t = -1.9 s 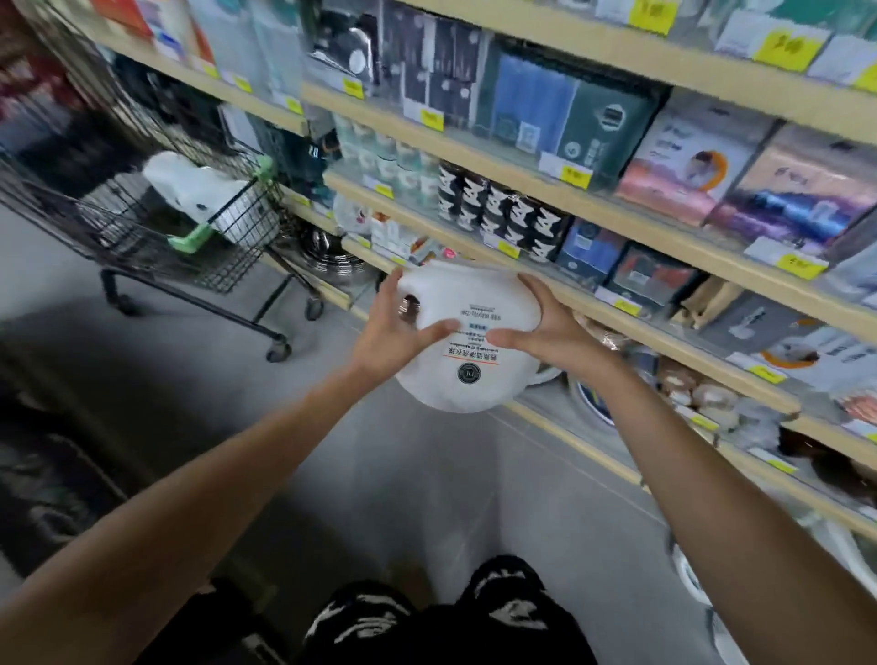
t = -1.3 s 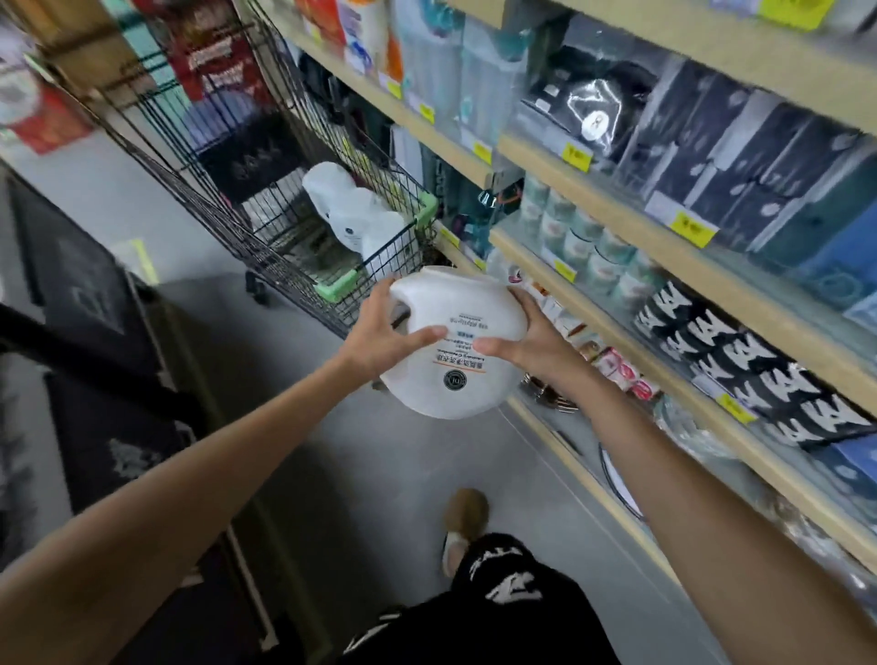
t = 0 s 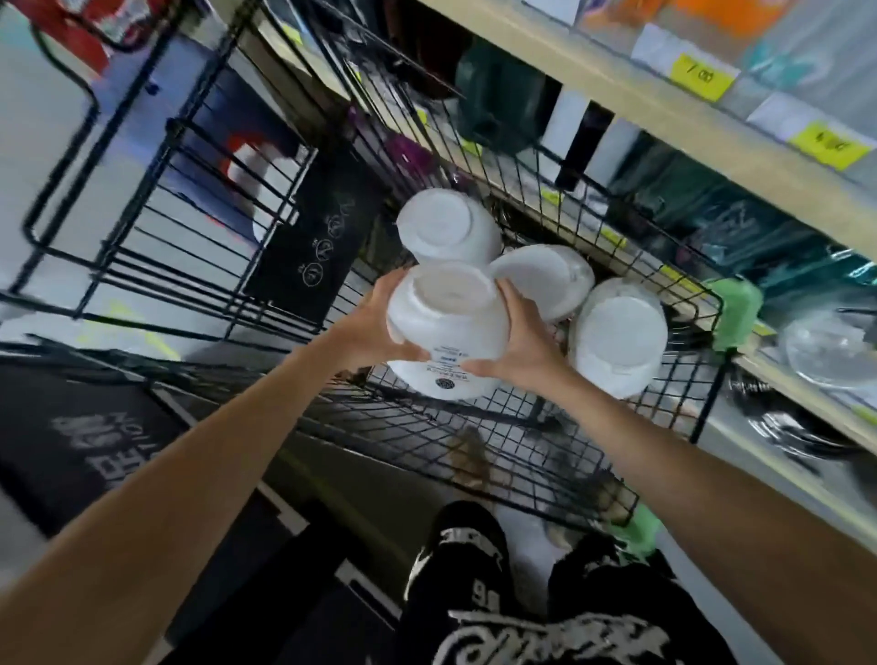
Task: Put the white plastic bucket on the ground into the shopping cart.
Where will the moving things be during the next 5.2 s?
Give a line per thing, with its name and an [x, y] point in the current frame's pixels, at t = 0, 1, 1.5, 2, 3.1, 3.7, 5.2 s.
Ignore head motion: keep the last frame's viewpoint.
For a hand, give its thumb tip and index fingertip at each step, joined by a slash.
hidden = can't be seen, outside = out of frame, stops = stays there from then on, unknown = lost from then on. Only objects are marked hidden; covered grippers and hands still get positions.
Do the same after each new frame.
white plastic detergent bucket: [448, 326] [418, 294] stops
left hand: [434, 364]/[411, 272] [387, 326]/[378, 258] [416, 316]/[404, 272] [664, 387]/[670, 342] outside outside outside
right hand: [461, 365]/[499, 281] [413, 332]/[447, 275] [452, 328]/[470, 296] [703, 426]/[719, 390] outside outside outside

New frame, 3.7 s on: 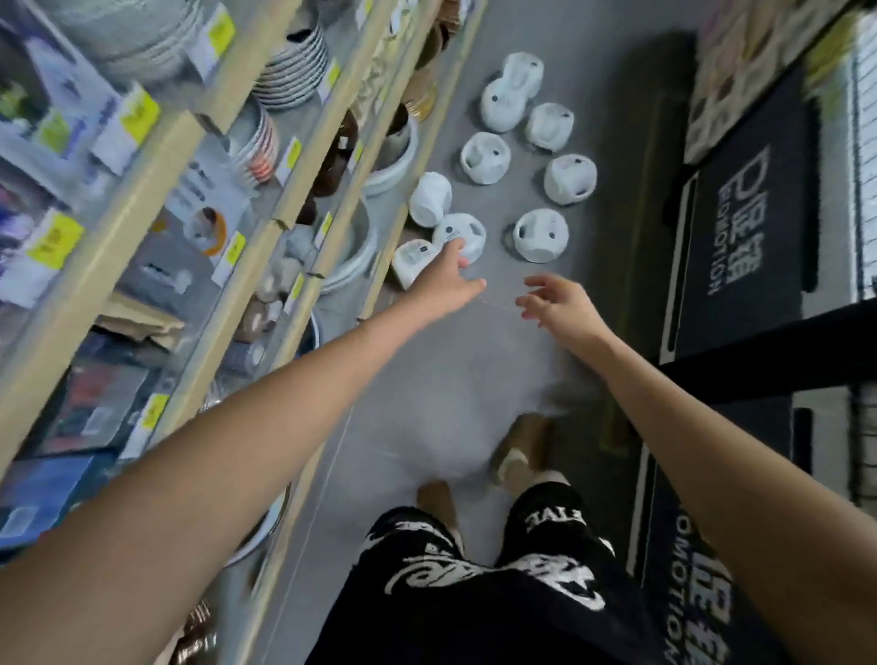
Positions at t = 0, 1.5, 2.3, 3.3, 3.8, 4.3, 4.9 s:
white plastic detergent bucket: [540, 234] [540, 234] [544, 236] [574, 95] [535, 21] [433, 143] outside
left hand: [486, 280]/[464, 243] [577, 158]/[556, 162] [547, 218]/[518, 220] [575, 85]/[533, 83] outside/[468, 18] [477, 94]/[362, 192] outside
right hand: [525, 299]/[519, 285] [590, 154]/[588, 157] [549, 230]/[561, 226] [584, 84]/[591, 77] [544, 1]/outside [449, 106]/[368, 70] outside

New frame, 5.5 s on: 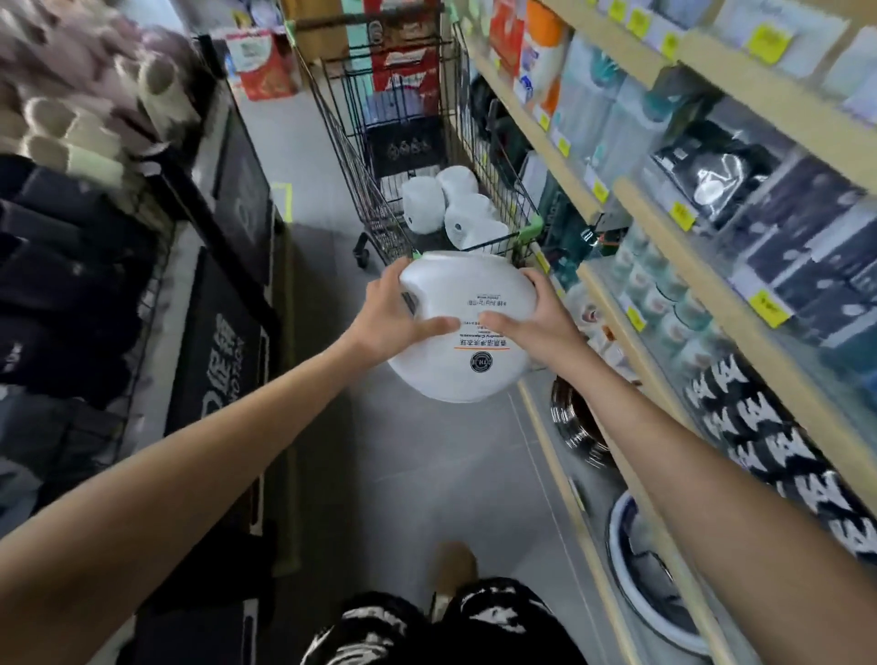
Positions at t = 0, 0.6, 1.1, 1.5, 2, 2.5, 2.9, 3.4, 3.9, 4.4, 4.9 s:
white plastic detergent bucket: [462, 326] [403, 202] [412, 159] [428, 169] [431, 196] [436, 217] [435, 213] [429, 183] hidden hidden hidden
left hand: [456, 319]/[408, 257] [395, 190]/[363, 158] [406, 155]/[410, 124] [415, 176]/[433, 155] [408, 212]/[439, 195] [413, 231]/[438, 209] [415, 223]/[438, 210] [431, 188]/[451, 187] [461, 228]/[488, 235] [483, 406]/[515, 420] outside
right hand: [479, 317]/[511, 273] [419, 188]/[436, 163] [421, 161]/[457, 157] [423, 181]/[458, 176] [414, 206]/[450, 202] [421, 243]/[458, 232] [423, 241]/[460, 228] [436, 212]/[450, 219] [448, 257]/[468, 266] [472, 439]/[494, 459] outside

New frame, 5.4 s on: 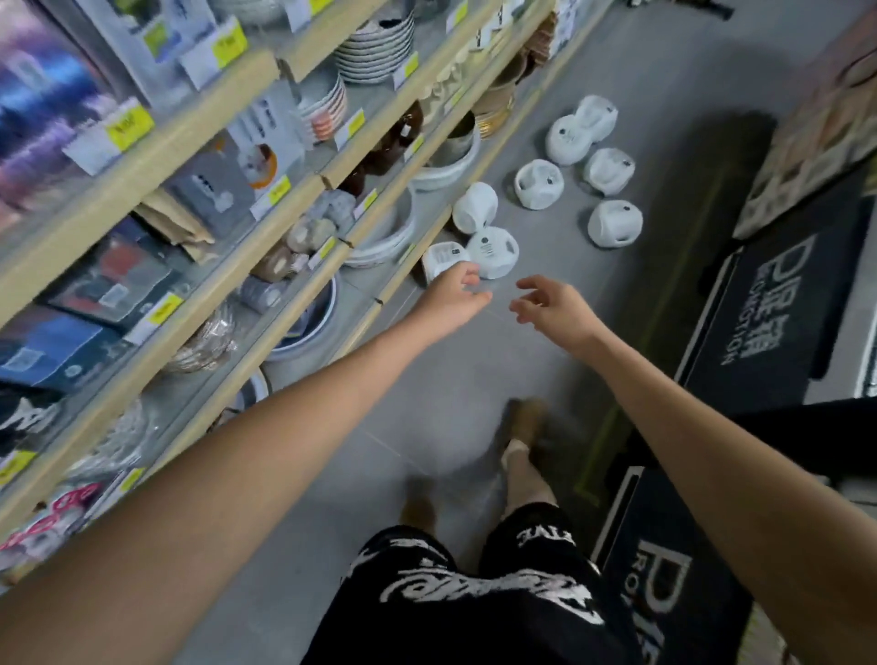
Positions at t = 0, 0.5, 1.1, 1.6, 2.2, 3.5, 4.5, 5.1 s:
white plastic detergent bucket: [443, 261] [443, 261] [443, 261] [443, 261] [454, 280] [476, 294] [462, 212] [164, 619]
left hand: [490, 291]/[478, 267] [538, 185]/[521, 173] [494, 215]/[479, 206] [453, 254]/[448, 239] [457, 270]/[447, 254] [471, 289]/[460, 275] [458, 210]/[401, 207] outside
right hand: [513, 302]/[514, 288] [559, 184]/[554, 183] [504, 216]/[505, 222] [463, 265]/[470, 272] [461, 272]/[480, 280] [481, 286]/[500, 288] [476, 199]/[475, 165] [176, 608]/[140, 505]

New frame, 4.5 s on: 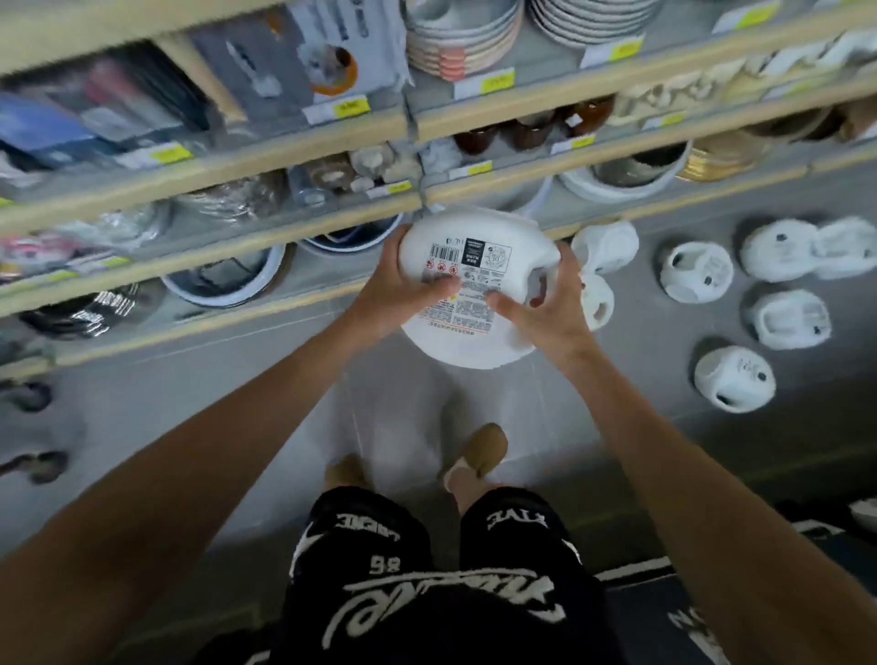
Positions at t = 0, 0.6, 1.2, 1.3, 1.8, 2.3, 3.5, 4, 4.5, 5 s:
white plastic detergent bucket: [474, 288] outside outside outside outside outside outside outside outside outside
left hand: [458, 288]/[417, 231] outside outside outside outside outside outside outside outside outside
right hand: [481, 295]/[538, 246] outside outside outside outside outside outside outside outside outside

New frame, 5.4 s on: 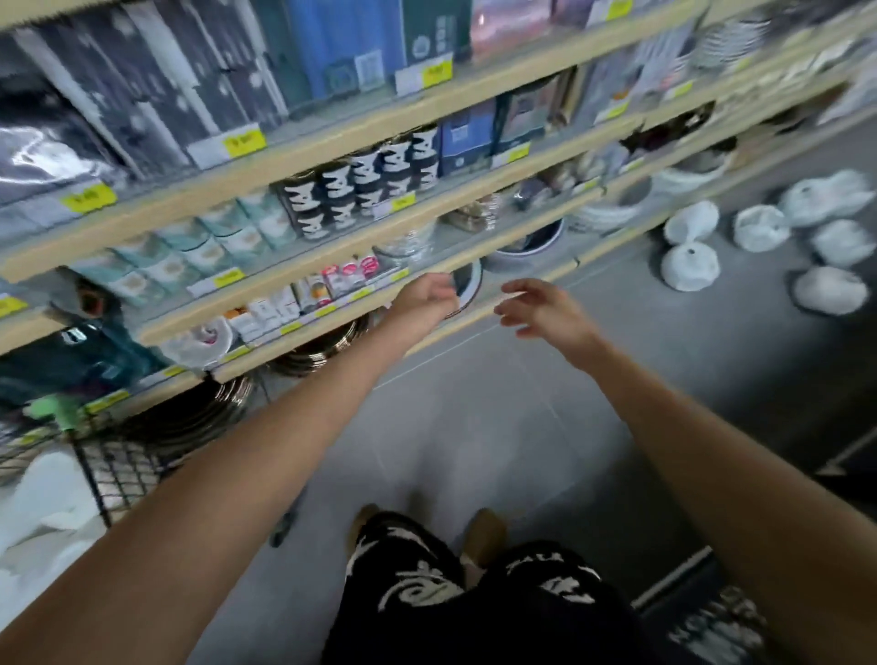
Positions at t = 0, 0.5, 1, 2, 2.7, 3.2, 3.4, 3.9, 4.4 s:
white plastic detergent bucket: [689, 266] [689, 266] [689, 266] [689, 266] [688, 268] [693, 269] [710, 260] [791, 201] [805, 154]
left hand: [458, 299]/[452, 281] [700, 200]/[684, 190] [852, 125]/[835, 127] [810, 169]/[786, 170] [699, 251]/[672, 255] [696, 256]/[678, 254] [716, 244]/[697, 243] [813, 170]/[770, 179] [827, 122]/[765, 141]
right hand: [501, 304]/[499, 294] [751, 208]/[746, 200] outside/[876, 144] [833, 176]/[827, 177] [699, 255]/[713, 254] [710, 252]/[715, 255] [728, 242]/[734, 246] [814, 181]/[818, 179] [856, 112]/[817, 112]

